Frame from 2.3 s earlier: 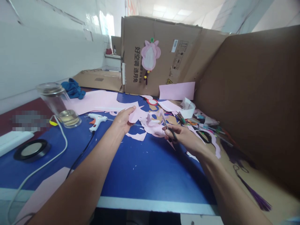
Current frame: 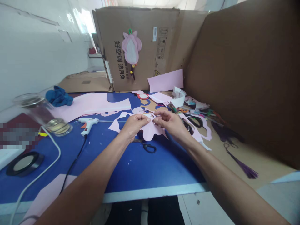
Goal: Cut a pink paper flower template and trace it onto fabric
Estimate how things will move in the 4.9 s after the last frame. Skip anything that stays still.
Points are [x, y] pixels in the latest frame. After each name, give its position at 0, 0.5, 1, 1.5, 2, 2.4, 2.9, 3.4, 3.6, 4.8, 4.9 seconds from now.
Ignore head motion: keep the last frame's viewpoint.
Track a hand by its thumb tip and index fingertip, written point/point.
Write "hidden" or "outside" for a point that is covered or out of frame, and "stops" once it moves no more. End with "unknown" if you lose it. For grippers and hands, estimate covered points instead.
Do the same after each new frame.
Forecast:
small pink paper flower template: [150, 129] [132, 116] [149, 140] stops
pink paper flower outline with cut-out holes: [146, 120] [146, 120] [144, 118] [142, 117] [140, 112] [144, 120] [143, 116] [147, 120] stops
left hand: [153, 119]/[148, 122] [133, 106]/[128, 110] [147, 121]/[144, 120] unknown
right hand: [153, 119]/[154, 115] [156, 116]/[157, 115] [157, 113]/[158, 112] [148, 111]/[151, 112] [153, 104]/[152, 106] [154, 108]/[153, 111] [155, 107]/[155, 105] [153, 111]/[156, 114] [155, 110]/[157, 112] [154, 112]/[156, 116] [153, 114]/[156, 116]

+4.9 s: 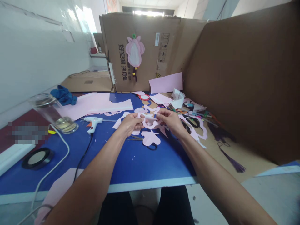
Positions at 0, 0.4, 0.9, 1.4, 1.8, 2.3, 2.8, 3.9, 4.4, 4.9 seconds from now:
small pink paper flower template: [150, 138] [150, 138] [150, 138] [150, 138] [150, 138] [150, 138] [150, 130] [152, 144] [155, 117] [155, 114]
pink paper flower outline with cut-out holes: [149, 119] [148, 121] [144, 121] [132, 116] [133, 116] [130, 115] [134, 117] [133, 120] [131, 118] [137, 119]
large pink paper flower cutout: [150, 117] [150, 117] [148, 118] [146, 121] stops
left hand: [146, 118]/[144, 117] [145, 114]/[143, 116] [142, 112]/[140, 115] [131, 107]/[129, 109] [131, 107]/[133, 109] [129, 106]/[128, 108] [135, 108]/[132, 109] [134, 110]/[132, 112] [131, 108]/[130, 109] [138, 109]/[137, 109]
right hand: [155, 114]/[157, 116] [153, 116]/[156, 118] [153, 117]/[154, 118] [151, 131]/[155, 130] [151, 139]/[153, 133] [152, 136]/[154, 135] [152, 128]/[155, 127] [153, 140]/[154, 138] [158, 118]/[162, 118] [158, 115]/[162, 115]

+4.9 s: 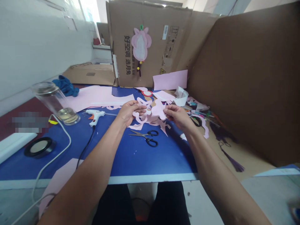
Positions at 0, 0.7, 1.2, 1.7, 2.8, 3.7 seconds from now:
small pink paper flower template: [158, 111] [161, 110] [153, 111] [128, 101] [152, 116] [155, 125]
white embroidered fabric piece: [181, 97] [181, 97] [181, 97] [181, 97] [180, 98] [201, 76]
left hand: [142, 105]/[140, 105] [147, 122]/[150, 119] [151, 111]/[149, 113] [132, 103]/[128, 105] [151, 118]/[148, 121] [151, 117]/[151, 116]
right hand: [162, 111]/[165, 112] [165, 110]/[167, 111] [159, 115]/[159, 113] [159, 125]/[158, 126] [184, 104]/[185, 100] [221, 49]/[218, 47]

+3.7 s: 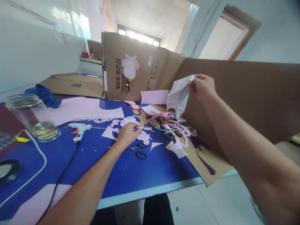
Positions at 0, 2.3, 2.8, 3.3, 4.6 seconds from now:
white embroidered fabric piece: [179, 96] [114, 128] [120, 129] [117, 129] [106, 128]
right hand: [190, 80]/[188, 78] [147, 112]/[143, 108] [144, 111]/[142, 105] [139, 114]/[140, 108] [90, 162]/[94, 153]

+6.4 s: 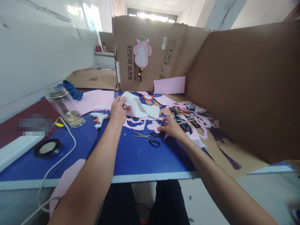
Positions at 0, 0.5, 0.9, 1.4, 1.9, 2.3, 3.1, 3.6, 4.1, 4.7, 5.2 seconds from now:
black-handled scissors: [149, 137] [149, 137] [149, 137] [149, 137] [149, 137] [149, 137] [149, 137] [149, 137] [149, 137] [157, 150] [175, 152]
small pink paper flower template: [155, 127] [169, 121] stops
white embroidered fabric piece: [139, 108] [140, 107] [142, 108] [146, 106] [145, 88] [139, 126] [136, 130] [136, 132] stops
left hand: [127, 97]/[123, 97] [127, 96]/[125, 97] [136, 99]/[132, 98] [142, 112]/[139, 106] [126, 82]/[127, 81] [120, 132]/[124, 131] [135, 152]/[144, 148] [132, 160]/[141, 155] [145, 156]/[150, 159] [132, 159]/[139, 156] [131, 170]/[141, 167]
right hand: [158, 129]/[161, 123] [172, 118]/[174, 113] [141, 109]/[144, 89] [149, 85]/[154, 85] [163, 74]/[166, 74] [157, 144]/[156, 146] [158, 139]/[152, 135] [157, 141]/[154, 143] [164, 148]/[158, 143] [167, 156]/[167, 159] [187, 158]/[189, 162]

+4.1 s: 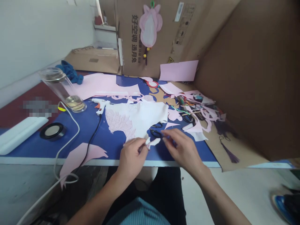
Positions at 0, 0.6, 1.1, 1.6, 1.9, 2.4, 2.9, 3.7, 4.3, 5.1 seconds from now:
black-handled scissors: [155, 131] [157, 140] [175, 144] [192, 139] stops
white embroidered fabric piece: [136, 120] [136, 121] [136, 122] [137, 125] [137, 125] [136, 121] [135, 122] [134, 122] [136, 125] [134, 126]
left hand: [145, 144]/[149, 148] [132, 146]/[139, 144] [130, 156]/[140, 154] [126, 161]/[133, 159] [129, 141]/[131, 134] [138, 123]/[135, 114] [134, 124]/[131, 114] [131, 139]/[133, 132] [128, 139]/[132, 134] [153, 151]/[156, 149]
right hand: [164, 138]/[159, 134] [166, 145]/[166, 148] [186, 148]/[186, 153] [202, 146]/[202, 149] [192, 126]/[191, 127] [164, 106]/[166, 107] unknown

